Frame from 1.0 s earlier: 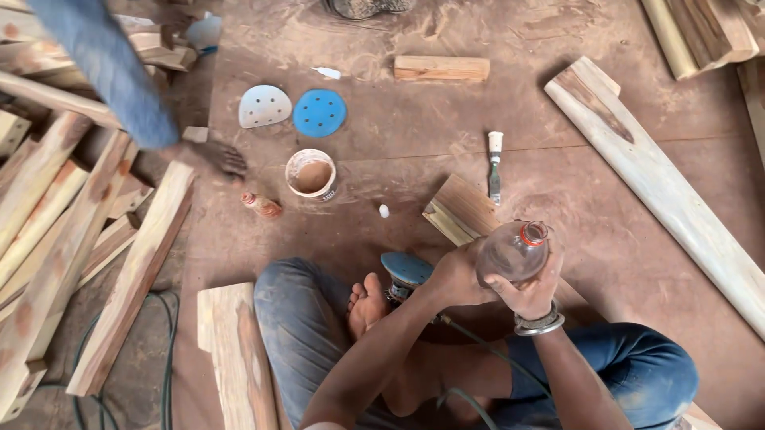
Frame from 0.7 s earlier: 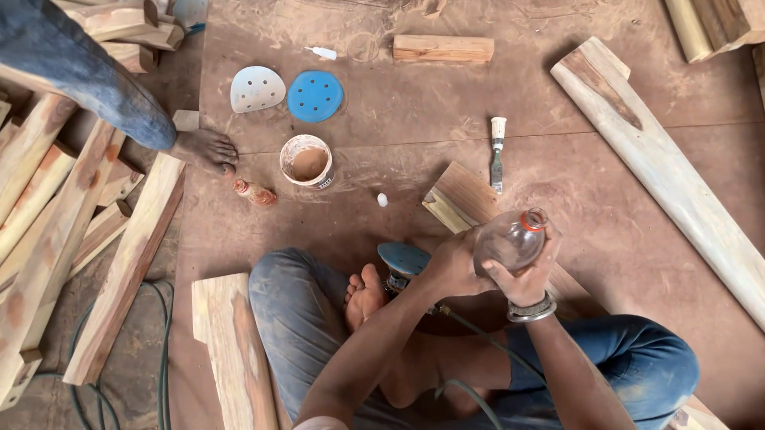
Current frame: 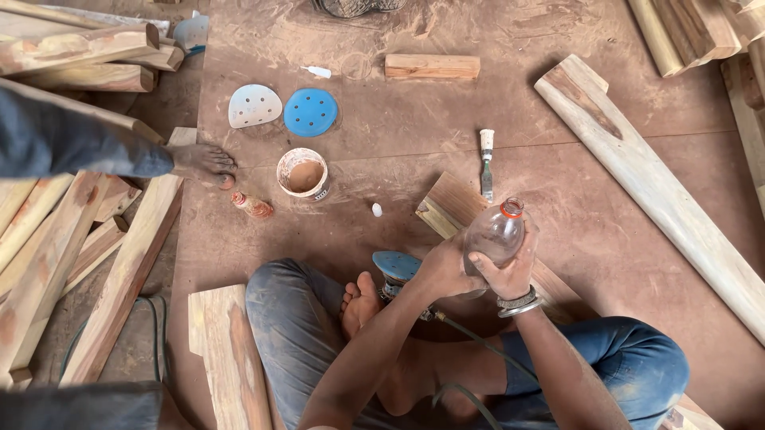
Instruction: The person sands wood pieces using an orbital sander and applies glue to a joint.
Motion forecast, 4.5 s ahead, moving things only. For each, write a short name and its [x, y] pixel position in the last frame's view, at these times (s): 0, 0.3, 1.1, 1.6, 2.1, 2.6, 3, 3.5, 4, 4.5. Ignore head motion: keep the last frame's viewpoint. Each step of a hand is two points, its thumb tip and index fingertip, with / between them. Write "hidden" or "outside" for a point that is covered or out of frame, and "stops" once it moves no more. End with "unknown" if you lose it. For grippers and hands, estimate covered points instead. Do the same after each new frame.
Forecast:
right hand: [471, 255]/[519, 212] [471, 255]/[518, 211] [474, 254]/[531, 214] [475, 259]/[534, 218] [475, 260]/[532, 214] [473, 263]/[530, 215] stops

